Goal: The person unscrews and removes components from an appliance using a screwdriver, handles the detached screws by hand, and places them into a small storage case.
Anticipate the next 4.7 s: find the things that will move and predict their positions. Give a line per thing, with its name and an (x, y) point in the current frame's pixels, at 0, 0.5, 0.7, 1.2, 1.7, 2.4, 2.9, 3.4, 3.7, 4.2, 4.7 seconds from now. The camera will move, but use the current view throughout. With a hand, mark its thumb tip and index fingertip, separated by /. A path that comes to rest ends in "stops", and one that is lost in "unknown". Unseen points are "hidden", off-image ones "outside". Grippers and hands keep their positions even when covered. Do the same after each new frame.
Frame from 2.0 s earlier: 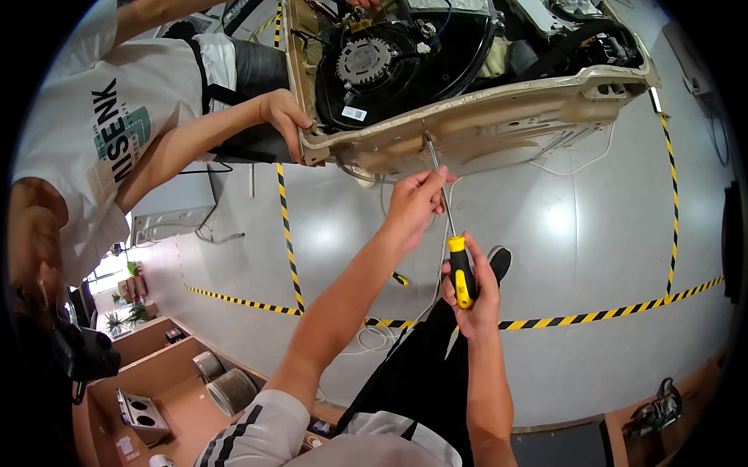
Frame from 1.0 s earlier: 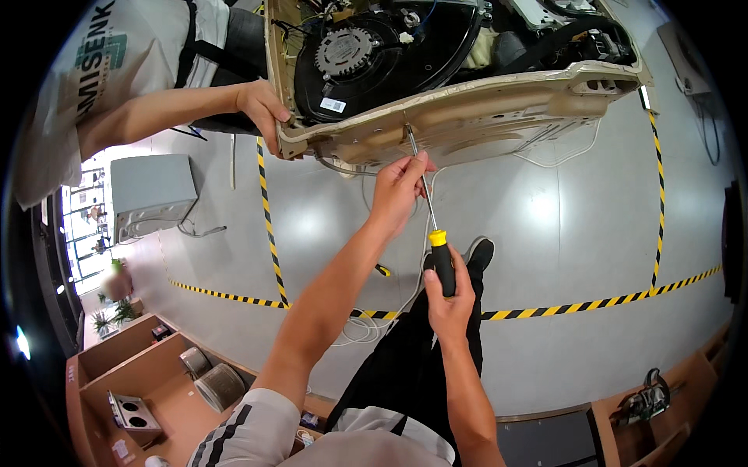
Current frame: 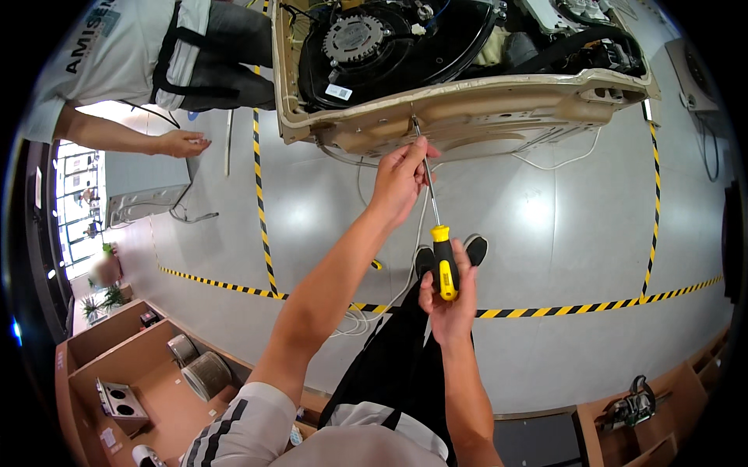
left hand: (421, 141)/(436, 159) (421, 137)/(436, 152) (424, 131)/(438, 148) (423, 130)/(437, 144) (419, 125)/(432, 135) (419, 126)/(438, 133) (417, 124)/(439, 130) (422, 123)/(438, 126) (418, 126)/(429, 129) (409, 121)/(419, 125) (412, 120)/(422, 124)
right hand: (458, 268)/(444, 249) (473, 267)/(432, 252) (438, 268)/(455, 252) (449, 266)/(462, 248) (465, 262)/(455, 247) (456, 266)/(424, 258) (466, 268)/(441, 252) (462, 260)/(428, 253) (450, 262)/(452, 244) (431, 273)/(446, 249) (431, 274)/(445, 251)

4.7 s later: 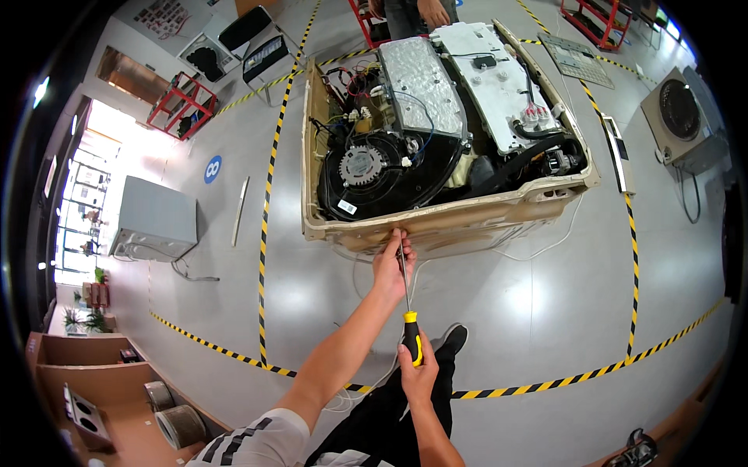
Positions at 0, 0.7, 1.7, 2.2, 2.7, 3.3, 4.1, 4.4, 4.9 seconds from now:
right hand: (404, 348)/(417, 331) (439, 342)/(406, 333) (436, 340)/(404, 332) (433, 340)/(406, 334) (436, 336)/(405, 330) (410, 350)/(421, 331) (424, 340)/(440, 324) (423, 337)/(416, 324) (431, 336)/(407, 333)

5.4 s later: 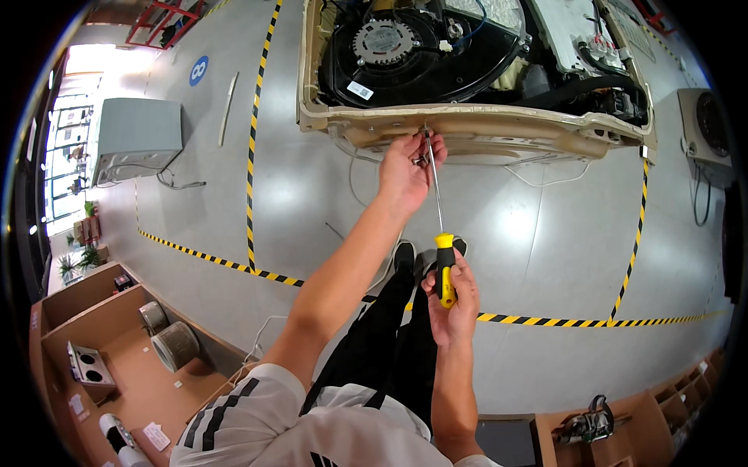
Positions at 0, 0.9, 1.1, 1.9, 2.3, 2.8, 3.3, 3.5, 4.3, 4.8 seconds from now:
yellow and black screwdriver: (444, 242) (448, 241) (446, 241) (445, 242) (442, 257) (453, 284) (460, 296) (459, 300) (459, 311) (461, 320)
bunch of metal screws: (421, 160) (423, 161) (419, 160) (424, 155) (426, 164) (415, 191) (409, 189) (409, 193) (407, 200) (411, 216)
small silver screw: (425, 128) (427, 131) (428, 131) (428, 132) (429, 148) (418, 168) hidden hidden hidden hidden
left hand: (412, 134)/(430, 134) (419, 162)/(428, 139) (415, 147)/(426, 137) (426, 130)/(432, 132) (426, 143)/(436, 144) (404, 171)/(429, 169) (399, 191)/(416, 165) (398, 181)/(414, 169) (396, 197)/(417, 174) (406, 198)/(426, 193)
right hand: (457, 267)/(448, 248) (466, 261)/(453, 242) (446, 266)/(456, 247) (435, 267)/(455, 245) (435, 286)/(451, 261) (470, 307)/(460, 281) (480, 313)/(463, 291) (480, 318)/(462, 295) (478, 332)/(463, 305) (479, 341)/(468, 315)

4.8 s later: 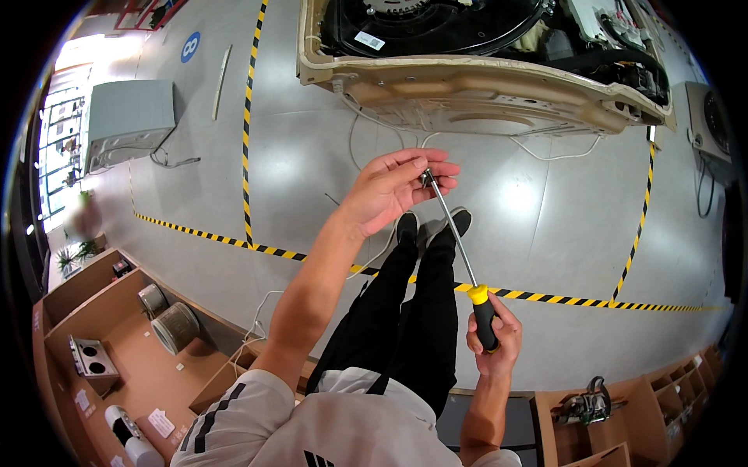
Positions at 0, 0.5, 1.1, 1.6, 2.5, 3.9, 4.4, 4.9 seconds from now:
yellow and black screwdriver: (478, 295) (478, 295) (483, 283) (467, 232) (461, 239) (414, 202) (404, 203) (403, 202)
bunch of metal screws: (427, 179) (413, 164) (404, 163) (390, 157) (379, 169) (366, 145) (373, 136) (377, 131)
left hand: (421, 158)/(443, 154) (406, 145)/(422, 140) (394, 148)/(409, 137) (381, 143)/(392, 133) (369, 157)/(382, 138) (354, 131)/(367, 120) (364, 109)/(381, 112) (375, 105)/(385, 108)
right hand: (498, 319)/(485, 289) (481, 324)/(490, 297) (495, 311)/(493, 280) (479, 261)/(479, 233) (473, 270)/(473, 239) (414, 224)/(422, 202) (420, 221)/(392, 204) (417, 220)/(394, 208)

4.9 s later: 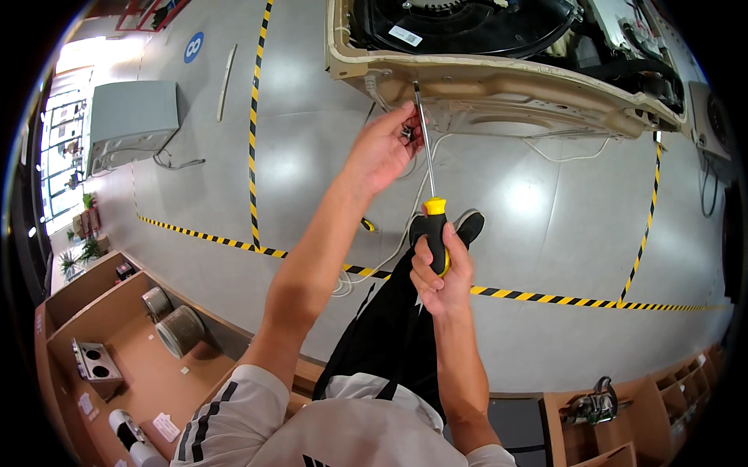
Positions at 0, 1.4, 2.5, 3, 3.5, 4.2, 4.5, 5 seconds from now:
yellow and black screwdriver: (436, 208) (438, 208) (428, 206) (434, 205) (441, 203) (434, 208) (464, 202) (460, 201)
bunch of metal screws: (408, 132) (413, 129) (411, 122) (414, 121) (419, 119) (422, 121) (422, 121) (416, 128)
left hand: (406, 105)/(416, 108) (418, 99)/(427, 104) (412, 94)/(421, 100) (415, 94)/(422, 97) (413, 92)/(429, 95) (412, 91)/(434, 95) (401, 95)/(430, 95) (405, 115)/(424, 99)
right hand: (451, 227)/(426, 213) (451, 249)/(437, 230) (455, 234)/(418, 222) (447, 240)/(426, 224) (479, 232)/(450, 212) (452, 235)/(422, 224) (463, 233)/(483, 215) (488, 231)/(469, 215)

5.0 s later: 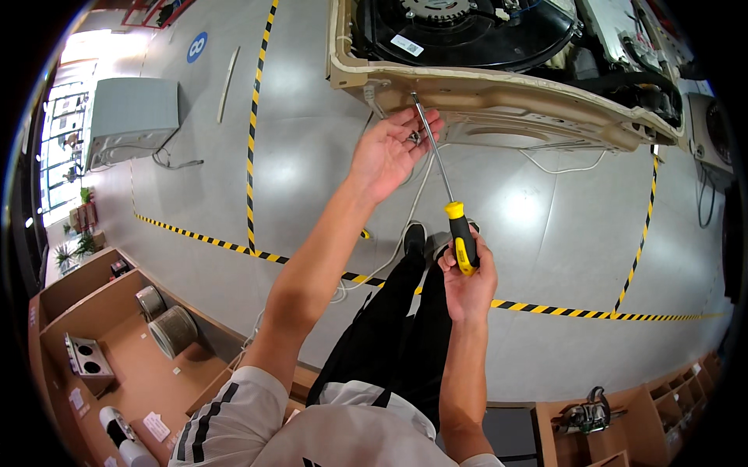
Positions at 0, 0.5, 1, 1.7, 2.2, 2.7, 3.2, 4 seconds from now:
yellow and black screwdriver: (455, 211) (452, 213) (448, 216) (425, 216) (413, 217) (416, 217) (424, 218) (418, 219)
left hand: (403, 125)/(423, 110) (397, 123)/(420, 110) (402, 113)/(421, 113) (416, 110)/(423, 112) (413, 110)/(422, 113) (414, 104)/(426, 112) (419, 104)/(428, 115) (413, 107)/(420, 117)
right hand: (482, 242)/(464, 226) (478, 240)/(459, 225) (469, 243)/(451, 225) (419, 240)/(424, 225) (409, 244)/(407, 232) (406, 246)/(415, 239) (413, 240)/(424, 233) (430, 208)/(417, 197)

